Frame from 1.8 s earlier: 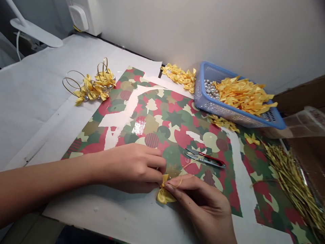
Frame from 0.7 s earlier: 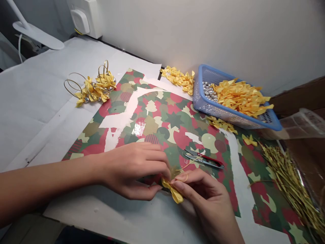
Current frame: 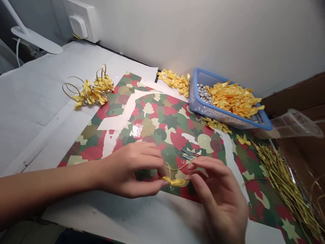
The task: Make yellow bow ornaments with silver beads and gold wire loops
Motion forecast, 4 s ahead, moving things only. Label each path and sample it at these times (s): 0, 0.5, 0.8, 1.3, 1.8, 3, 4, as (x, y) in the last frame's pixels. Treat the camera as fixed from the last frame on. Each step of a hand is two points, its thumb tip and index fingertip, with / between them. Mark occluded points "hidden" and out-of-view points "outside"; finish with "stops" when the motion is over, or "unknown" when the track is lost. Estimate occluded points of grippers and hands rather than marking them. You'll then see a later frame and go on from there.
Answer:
yellow ribbon bow: (173, 182) (169, 177) (170, 177) (169, 174) (167, 173) (164, 169) (152, 136)
thin gold wire: (177, 169) (177, 170) (177, 169) (182, 168) (174, 169) (162, 174) (219, 162)
left hand: (165, 179)/(163, 187) (164, 175)/(161, 184) (163, 176)/(160, 185) (164, 173)/(158, 182) (163, 173)/(159, 183) (157, 167)/(152, 178) (147, 135)/(140, 143)
right hand: (190, 174)/(190, 166) (176, 182)/(172, 183) (182, 180)/(175, 186) (195, 174)/(195, 171) (176, 178)/(171, 181) (172, 176)/(167, 178) (284, 179)/(279, 209)

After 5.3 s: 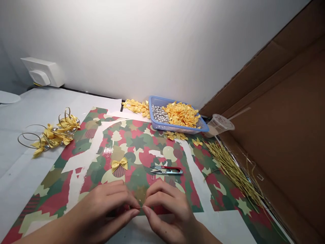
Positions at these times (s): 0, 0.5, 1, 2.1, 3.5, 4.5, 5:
thin gold wire: (141, 207) (137, 192) (135, 196) (133, 179) (136, 190) (138, 176) (132, 154)
silver bell bead: hidden hidden hidden (144, 182) (139, 189) (121, 187) (118, 166)
left hand: (132, 206)/(140, 215) (127, 192)/(129, 203) (125, 194)/(128, 204) (129, 179)/(123, 191) (132, 188)/(134, 199) (115, 166)/(114, 172) (114, 164)/(116, 169)
right hand: (147, 206)/(144, 215) (169, 123)/(166, 127) (151, 107)/(150, 106) (142, 188)/(144, 181) (141, 193)/(141, 193) (155, 162)/(156, 164) (152, 138)/(155, 143)

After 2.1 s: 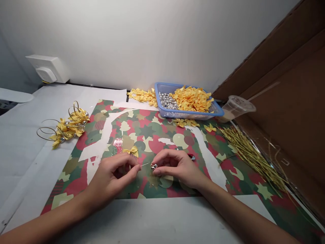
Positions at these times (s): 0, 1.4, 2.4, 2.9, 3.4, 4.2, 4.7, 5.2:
yellow ribbon bow: (131, 151) (131, 151) (130, 155) (130, 152) (132, 144) (138, 149) (136, 151) (137, 153)
thin gold wire: (143, 165) (147, 174) (148, 160) (139, 138) (149, 138) (159, 147) (159, 164) (134, 172)
silver bell bead: (154, 167) (149, 174) (132, 171) (128, 153) (127, 150) (131, 154) (132, 157) (131, 160)
left hand: (139, 164)/(135, 176) (143, 173)/(145, 182) (125, 154)/(124, 159) (124, 152)/(126, 156) (125, 147)/(128, 147) (127, 155)/(132, 156) (129, 157)/(128, 160) (132, 156)/(127, 157)
right hand: (153, 173)/(154, 166) (152, 177)/(152, 176) (165, 146)/(166, 149) (160, 120)/(164, 124) (178, 117)/(185, 124) unknown

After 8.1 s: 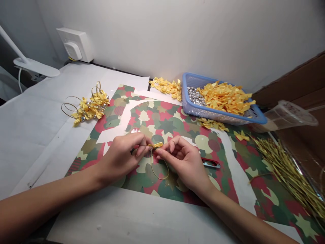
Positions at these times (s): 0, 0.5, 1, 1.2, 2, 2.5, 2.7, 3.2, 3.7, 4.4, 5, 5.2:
yellow ribbon bow: (157, 145) (158, 146) (155, 143) (155, 141) (166, 151) (165, 153) (165, 153) (166, 155) (160, 156) (166, 161) stops
thin gold wire: (160, 178) (162, 180) (160, 176) (160, 174) (160, 169) (161, 166) (160, 167) hidden hidden hidden hidden hidden
left hand: (147, 147)/(134, 158) (148, 148)/(132, 160) (149, 145)/(132, 152) (147, 143)/(130, 152) (143, 168)/(139, 181) (140, 172)/(137, 185) (143, 169)/(141, 183) (154, 164)/(166, 164) (154, 161)/(166, 148) (153, 170)/(169, 169) (152, 173)/(167, 169) (151, 173)/(169, 168)
right hand: (157, 149)/(174, 154) (157, 149)/(175, 154) (156, 151)/(164, 150) (155, 150)/(159, 151) (167, 163)/(161, 164) (167, 165)/(161, 167) (170, 165)/(161, 166) (170, 164)/(161, 166) (169, 164)/(159, 166) (170, 168)/(159, 170) stops

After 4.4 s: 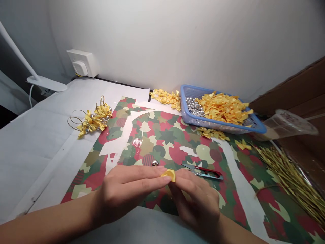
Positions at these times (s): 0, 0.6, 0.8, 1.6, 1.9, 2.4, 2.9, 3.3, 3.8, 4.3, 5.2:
yellow ribbon bow: (169, 175) (169, 176) (169, 176) (168, 174) (167, 173) (167, 170) (163, 160) (164, 164) (149, 141) (154, 145) (145, 137)
thin gold wire: hidden hidden hidden hidden hidden hidden (163, 174) (161, 164) (158, 153) (161, 158) (149, 161)
silver bell bead: (155, 163) (155, 164) (155, 164) (155, 164) (155, 164) (154, 163) (154, 164) (154, 164) (154, 165) (150, 157) (146, 158)
left hand: (157, 184)/(172, 183) (156, 187)/(170, 183) (155, 187)/(172, 183) (154, 186)/(166, 180) (156, 186)/(168, 182) (155, 183)/(171, 178) (153, 169)/(164, 168) (153, 172)/(167, 173) (147, 146)/(141, 146) (151, 149)/(148, 149) (142, 140)/(146, 141)
right hand: (173, 181)/(163, 184) (174, 183)/(164, 186) (174, 183)/(164, 186) (173, 182)/(163, 186) (173, 181)/(163, 185) (172, 178)/(163, 181) (169, 172)/(164, 179) (165, 171)/(162, 177) (166, 160)/(167, 157) (175, 146)/(170, 146) (149, 134)/(150, 139)

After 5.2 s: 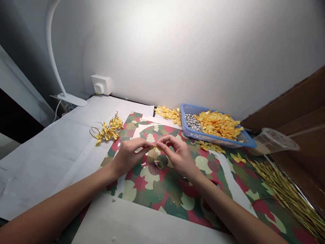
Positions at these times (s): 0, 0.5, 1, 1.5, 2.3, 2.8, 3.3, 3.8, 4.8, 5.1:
yellow ribbon bow: (154, 145) (158, 149) (155, 148) (158, 150) (159, 153) (160, 156) (160, 156) (161, 160) (160, 156) (160, 157)
left hand: (152, 147)/(155, 148) (152, 147)/(156, 149) (152, 148)/(155, 148) (152, 148)/(157, 152) (152, 150)/(157, 155) (158, 156)/(159, 157) (158, 157)/(157, 159) (159, 160)/(158, 162) (160, 158)/(154, 156) (160, 158)/(154, 157)
right hand: (158, 142)/(158, 147) (158, 143)/(158, 145) (157, 146)/(158, 147) (158, 145)/(161, 147) (158, 145)/(161, 148) (157, 146)/(158, 148) (158, 149)/(158, 149) (160, 151)/(161, 153) (158, 151)/(157, 151) (158, 151)/(156, 153)

